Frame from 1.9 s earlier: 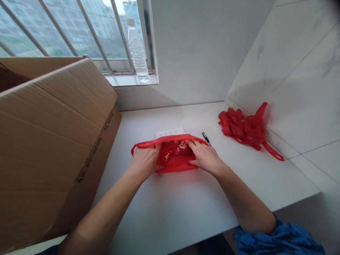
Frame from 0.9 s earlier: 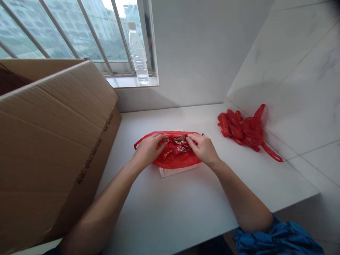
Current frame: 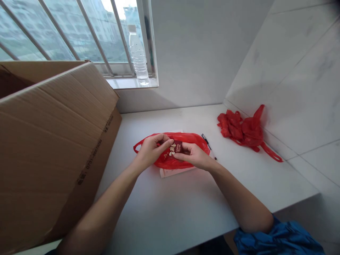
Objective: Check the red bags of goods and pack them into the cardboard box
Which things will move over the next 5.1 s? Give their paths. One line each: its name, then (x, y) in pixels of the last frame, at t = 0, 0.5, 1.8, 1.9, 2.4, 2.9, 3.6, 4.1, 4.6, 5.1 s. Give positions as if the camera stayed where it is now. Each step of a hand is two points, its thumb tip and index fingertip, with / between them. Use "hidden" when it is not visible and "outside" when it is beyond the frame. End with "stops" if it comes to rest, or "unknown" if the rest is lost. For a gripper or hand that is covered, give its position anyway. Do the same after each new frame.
dark red snack packet: (176, 148) (180, 145) (180, 144) (184, 139) hidden hidden hidden hidden hidden hidden
red and gold snack packet: (166, 155) (166, 155) (166, 155) (166, 155) (169, 151) (176, 148) (175, 155) (176, 151) (175, 158) (175, 158)
left hand: (173, 139)/(166, 148) (175, 147)/(173, 148) (171, 142)/(171, 149) (168, 146)/(168, 148) (164, 151)/(164, 142) (172, 142)/(175, 144) (178, 149)/(178, 145) (166, 139)/(166, 144) (166, 147)/(165, 142) (167, 147)/(168, 143)
right hand: (175, 155)/(175, 155) (185, 137)/(181, 143) (183, 141)/(182, 145) (188, 137)/(185, 140) (182, 148)/(180, 148) (181, 143)/(179, 144) (180, 144)/(184, 150) (181, 150)/(175, 144) (180, 151)/(177, 146) (181, 146)/(176, 140)

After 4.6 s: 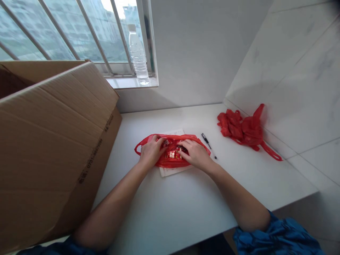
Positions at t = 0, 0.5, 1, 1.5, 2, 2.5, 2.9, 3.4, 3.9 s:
dark red snack packet: hidden hidden hidden hidden hidden hidden hidden (191, 147) (187, 138)
red and white patterned snack packet: (167, 143) (171, 144) (174, 142) (176, 144) (175, 142) (174, 146) (169, 143) hidden hidden
left hand: (166, 146)/(165, 141) (167, 146)/(168, 143) (170, 140)/(171, 136) (172, 141)/(172, 135) (175, 142)/(170, 141) (174, 140)/(170, 144) (168, 138)/(168, 136) (170, 152)/(173, 151) (170, 147)/(172, 146)
right hand: (180, 151)/(177, 146) (181, 146)/(176, 140) (181, 142)/(177, 134) (182, 141)/(183, 144) (179, 143)/(178, 141) (180, 145)/(177, 145) (188, 138)/(182, 134) (190, 152)/(188, 146) (193, 136)/(188, 137)

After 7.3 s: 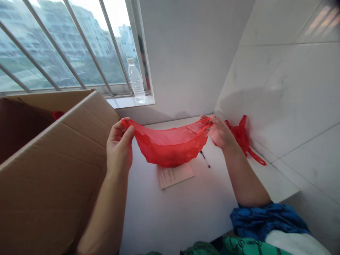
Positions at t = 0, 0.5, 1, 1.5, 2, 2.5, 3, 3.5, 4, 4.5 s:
red plastic bag of snacks: (170, 147) (169, 147) (169, 153) (169, 155) (173, 158) (177, 158) (174, 159) (172, 154) (172, 156) (171, 162)
left hand: (134, 128)/(127, 121) (152, 125)/(154, 119) (166, 139)/(166, 134) (169, 143)/(169, 141) (155, 135)/(157, 132) (179, 157)/(173, 157) (171, 147)/(175, 144) (146, 141)/(144, 137) (170, 144)/(171, 145) (164, 146)/(164, 144)
right hand: (214, 115)/(206, 118) (176, 128)/(176, 110) (172, 131)/(164, 138) (167, 142)/(169, 138) (185, 154)/(184, 154) (181, 147)/(180, 148) (179, 155)/(176, 156) (197, 162)/(193, 154) (175, 153)/(171, 139) (179, 157)/(178, 140)

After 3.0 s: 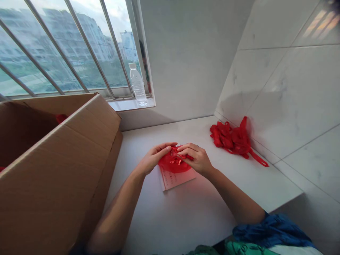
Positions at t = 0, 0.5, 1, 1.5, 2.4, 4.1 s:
left hand: (173, 148)/(177, 146) (148, 143)/(145, 139) (172, 146)/(172, 147) (165, 148)/(165, 146) (172, 161)/(173, 152) (172, 161)/(174, 154)
right hand: (180, 157)/(177, 158) (198, 163)/(194, 156) (177, 154)/(172, 141) (180, 159)/(180, 141) (174, 164)/(173, 151) (174, 165)/(173, 153)

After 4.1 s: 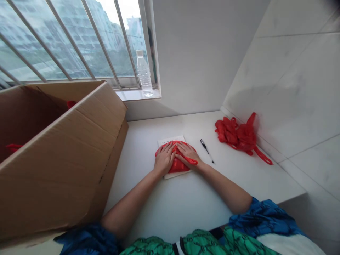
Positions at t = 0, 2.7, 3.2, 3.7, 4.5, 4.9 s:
red plastic bag of snacks: (246, 136) (246, 136) (244, 133) (227, 124) (172, 154) (169, 154)
right hand: (175, 156)/(175, 144) (194, 160)/(193, 161) (251, 131)/(253, 133) (240, 124)/(236, 119) (173, 152)/(172, 149) (191, 143)/(188, 143)

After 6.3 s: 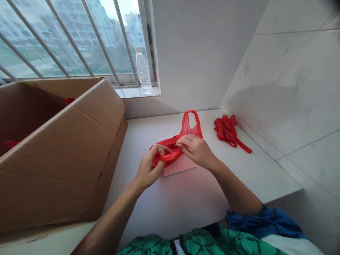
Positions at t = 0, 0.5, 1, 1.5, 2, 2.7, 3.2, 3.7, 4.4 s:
red plastic bag of snacks: (175, 147) (173, 151) (171, 154) (169, 151) (168, 153) (165, 152) stops
dark red snack packet: hidden hidden hidden (178, 148) (179, 150) (177, 141) (171, 139) (171, 140) (167, 138)
left hand: (163, 158)/(162, 159) (164, 153)/(156, 159) (166, 157)/(165, 150) (164, 157)/(163, 147) (162, 161)/(155, 159) (166, 148)/(166, 145) (169, 144)/(167, 148) (165, 139)/(166, 138) (161, 137)/(162, 133)
right hand: (183, 145)/(180, 146) (182, 160)/(181, 150) (177, 146)/(175, 144) (182, 146)/(178, 143) (182, 154)/(176, 146) (181, 138)/(176, 141) (176, 136)/(172, 138) (174, 142)/(170, 141) (174, 140)/(174, 131)

